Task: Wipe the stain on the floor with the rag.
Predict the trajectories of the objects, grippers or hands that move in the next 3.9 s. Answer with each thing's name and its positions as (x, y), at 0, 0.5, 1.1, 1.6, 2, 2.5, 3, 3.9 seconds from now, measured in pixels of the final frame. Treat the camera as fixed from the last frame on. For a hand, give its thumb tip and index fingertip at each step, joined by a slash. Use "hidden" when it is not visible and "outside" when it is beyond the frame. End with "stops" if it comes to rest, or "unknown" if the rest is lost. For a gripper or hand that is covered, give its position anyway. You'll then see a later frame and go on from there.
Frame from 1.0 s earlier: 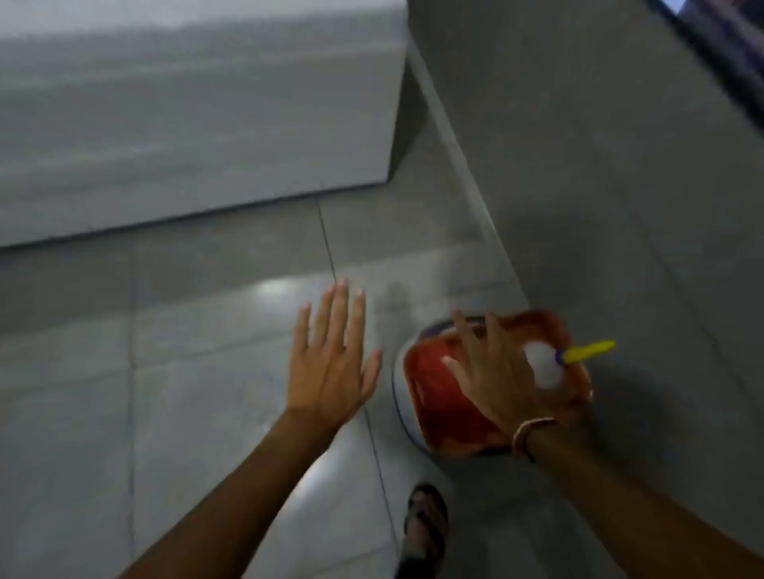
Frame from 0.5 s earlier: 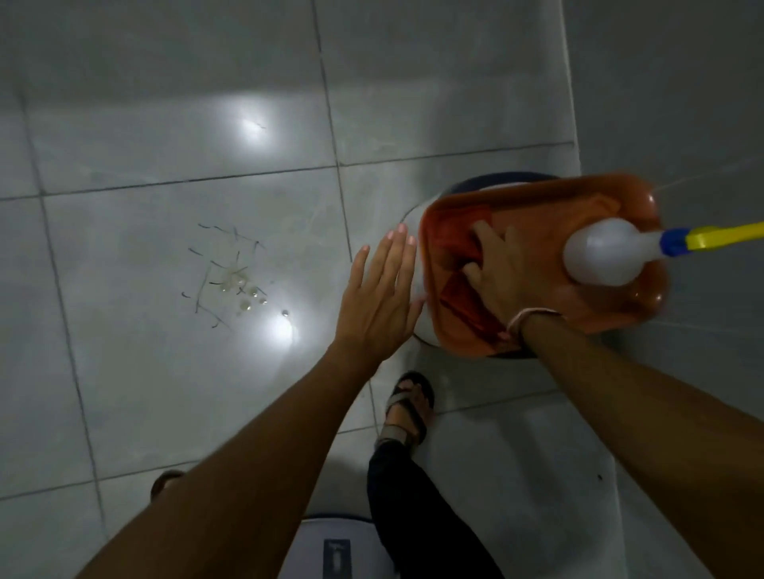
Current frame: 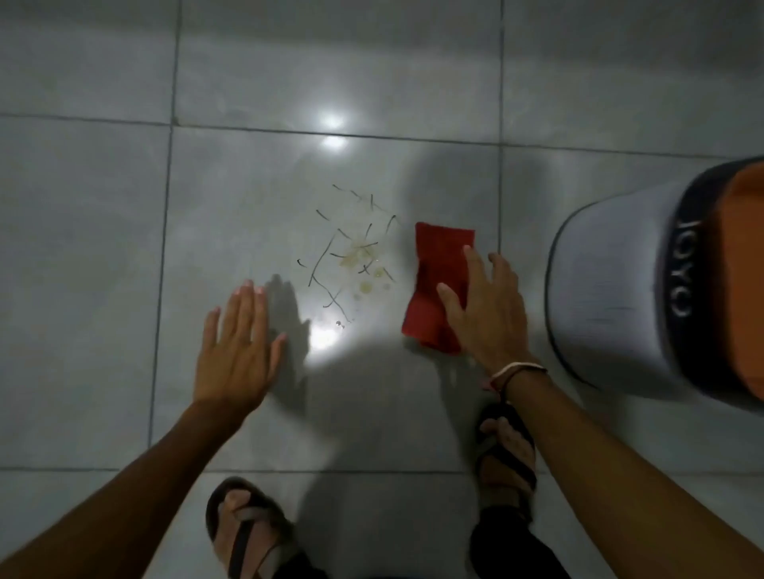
red rag: (438, 286) (341, 214) (333, 223) (357, 219) (390, 261) (429, 301) (388, 355) (372, 240)
left hand: (279, 333)/(252, 293) (253, 332)/(238, 298) (249, 330)/(235, 297) (244, 330)/(226, 299) stops
right hand: (442, 283)/(471, 246) (316, 205)/(318, 167) (307, 217)/(305, 179) (334, 213)/(332, 175) (383, 256)/(372, 224) (418, 303)/(403, 273) (377, 371)/(352, 349) (353, 233)/(357, 193)

